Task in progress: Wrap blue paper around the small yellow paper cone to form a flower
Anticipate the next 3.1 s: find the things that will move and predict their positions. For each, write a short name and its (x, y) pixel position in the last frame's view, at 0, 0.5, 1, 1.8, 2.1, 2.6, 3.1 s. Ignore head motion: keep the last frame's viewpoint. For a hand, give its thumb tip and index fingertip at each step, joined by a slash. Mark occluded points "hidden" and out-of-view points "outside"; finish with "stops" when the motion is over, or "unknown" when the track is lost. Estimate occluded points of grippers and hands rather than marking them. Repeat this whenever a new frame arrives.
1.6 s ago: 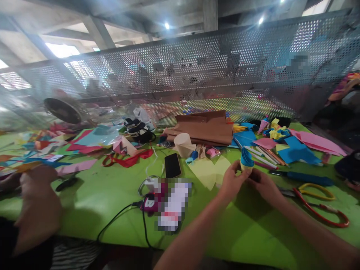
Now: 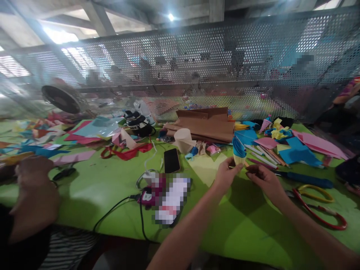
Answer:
blue and yellow paper flower cone: (239, 151) (241, 152) (246, 157) (246, 159) (247, 159) (252, 162) (253, 163)
left hand: (245, 164)/(242, 161) (247, 166)/(244, 160) (252, 171)/(250, 165) (247, 171)/(245, 164) (249, 172)/(246, 165) (248, 177)/(248, 167) (249, 178)/(250, 168)
right hand: (247, 174)/(247, 170) (244, 176)/(244, 173) (243, 178)/(247, 178) (246, 174)/(247, 172) (255, 169)/(254, 163) (263, 168)/(262, 167) (263, 168)/(262, 169)

